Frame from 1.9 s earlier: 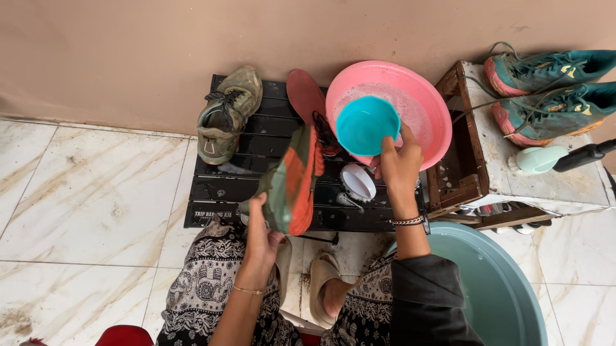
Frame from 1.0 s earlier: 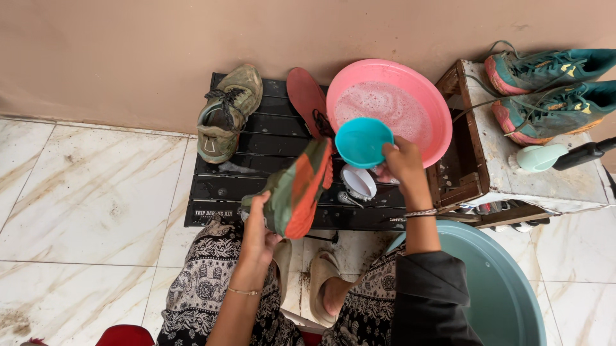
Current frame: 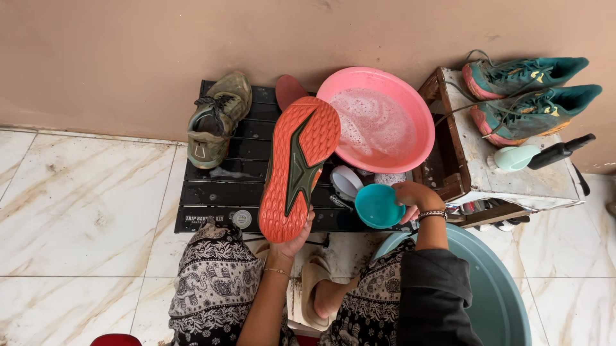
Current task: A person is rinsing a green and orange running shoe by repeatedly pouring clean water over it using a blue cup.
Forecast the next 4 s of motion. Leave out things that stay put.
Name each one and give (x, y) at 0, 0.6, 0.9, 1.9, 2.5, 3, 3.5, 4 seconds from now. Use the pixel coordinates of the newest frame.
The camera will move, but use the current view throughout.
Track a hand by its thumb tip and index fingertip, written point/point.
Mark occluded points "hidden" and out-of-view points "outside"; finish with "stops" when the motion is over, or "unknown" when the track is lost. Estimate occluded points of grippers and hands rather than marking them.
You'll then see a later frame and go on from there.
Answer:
green and orange running shoe without laces: (296, 169) (298, 177) (304, 176) (301, 164) (310, 164) (307, 178) (316, 185) (319, 152)
left hand: (276, 206)/(293, 203) (278, 209)/(293, 207) (270, 208)/(294, 203) (282, 190)/(310, 205) (290, 188)/(277, 207) (279, 188)/(240, 176) (292, 213)/(259, 195) (297, 218)/(269, 200)
right hand: (399, 203)/(392, 188) (393, 192)/(397, 188) (331, 171)/(335, 170) (284, 195)/(323, 141) (295, 191)/(332, 141) (351, 147)/(355, 152) (362, 162)/(364, 166) (372, 147)/(368, 150)

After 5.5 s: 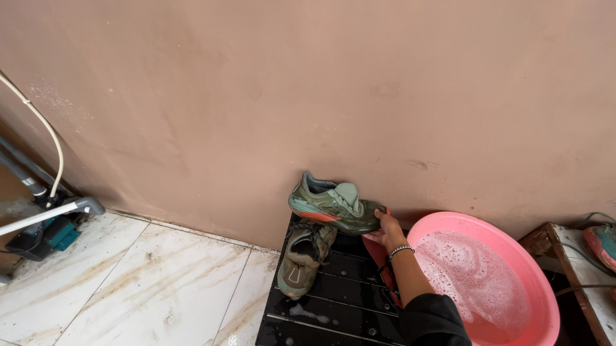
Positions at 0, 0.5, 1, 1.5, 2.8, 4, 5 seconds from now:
green and orange running shoe without laces: (337, 206) (335, 208) (333, 200) (338, 205) (335, 219) stops
dirty olive running shoe with black laces: (306, 258) (306, 258) (306, 258) (305, 261) (328, 293) outside outside
right hand: (376, 210)/(381, 217) (378, 211)/(386, 212) (373, 210)/(375, 212) (378, 211)/(380, 212) (342, 271)/(344, 258) outside (383, 344)/(378, 343)

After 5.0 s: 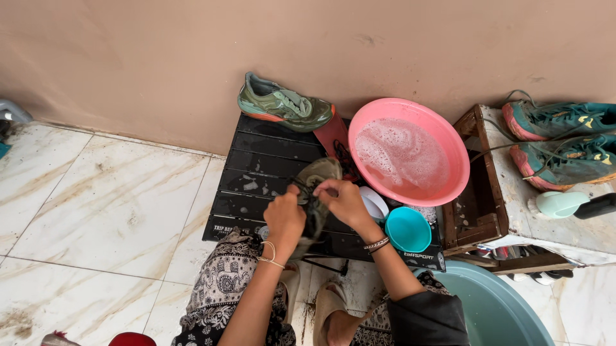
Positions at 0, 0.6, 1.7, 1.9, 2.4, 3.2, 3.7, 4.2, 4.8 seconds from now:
dirty olive running shoe with black laces: (313, 200) (289, 205) (316, 216) (316, 216) (317, 216) (316, 218) (317, 218) stops
left hand: (296, 206)/(295, 195) (282, 189)/(293, 189) (312, 203)/(308, 188) (318, 200)/(315, 187) (315, 200)/(312, 197) (313, 203)/(311, 202) (313, 198)/(312, 201) (314, 198)/(316, 198) (318, 199)/(317, 204)
right hand: (319, 190)/(315, 191) (300, 209)/(305, 194) (333, 193)/(330, 201) (338, 195)/(334, 201) (340, 189)/(334, 203) (328, 196)/(327, 202) (378, 166)/(373, 181) (331, 198)/(329, 203) (337, 193)/(333, 202)

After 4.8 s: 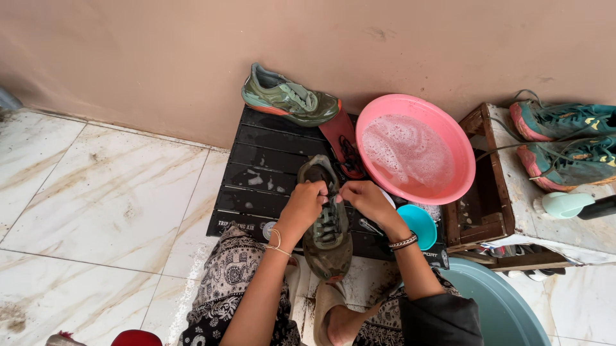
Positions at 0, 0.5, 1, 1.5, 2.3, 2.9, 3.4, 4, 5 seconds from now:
left hand: (323, 196)/(322, 202) (320, 201)/(323, 201) (334, 207)/(328, 202) (324, 202)/(330, 201) (319, 196)/(322, 199) stops
right hand: (344, 192)/(339, 201) (338, 199)/(336, 205) (343, 202)/(344, 206) (339, 207)/(348, 210) (332, 203)/(327, 194) (331, 198)/(333, 200) (337, 216)/(338, 222) (331, 192)/(329, 189) (325, 204)/(329, 203)

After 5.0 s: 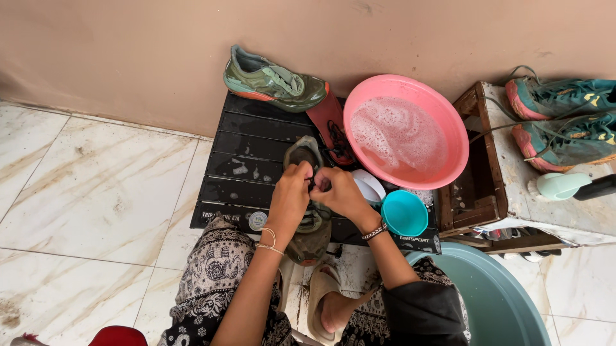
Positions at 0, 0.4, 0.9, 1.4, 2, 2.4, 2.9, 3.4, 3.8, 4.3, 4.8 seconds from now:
left hand: (305, 180)/(306, 179) (308, 182)/(309, 181) (311, 182)/(313, 170) (305, 180)/(308, 170) (309, 183)/(311, 177) (312, 172)/(307, 173) (275, 150)/(277, 155) (299, 164)/(305, 158) (303, 167)/(294, 151) (305, 207)/(298, 164) (311, 202)/(299, 161)
right hand: (312, 189)/(317, 189) (319, 179)/(318, 168) (343, 166)/(341, 157) (324, 178)/(322, 178) (318, 183)/(321, 170) (319, 182)/(320, 173) (337, 160)/(336, 164) (312, 176)/(306, 160) (306, 200)/(310, 191) (305, 188)/(301, 188) (311, 196)/(303, 200)

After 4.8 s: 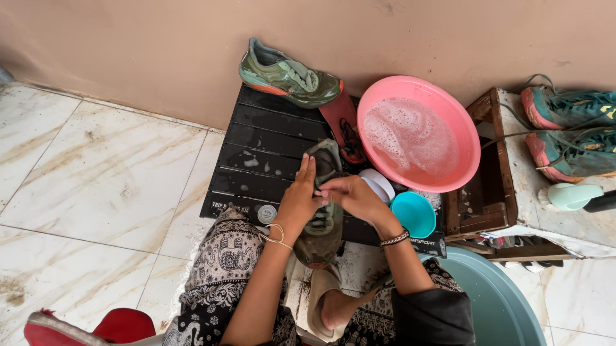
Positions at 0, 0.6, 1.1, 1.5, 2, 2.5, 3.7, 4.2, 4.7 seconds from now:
left hand: (323, 199)/(314, 157) (324, 199)/(312, 158) (322, 198)/(309, 158) (323, 197)/(310, 159) (323, 195)/(312, 156) (325, 191)/(317, 186) (329, 193)/(323, 190) (326, 185)/(325, 184) (329, 186)/(326, 191)
right hand: (325, 193)/(317, 196) (324, 179)/(332, 173) (320, 189)/(317, 189) (331, 191)/(331, 172) (348, 199)/(339, 191) (353, 186)/(359, 181) (330, 172)/(327, 167) (339, 177)/(332, 180) (338, 172)/(333, 169)

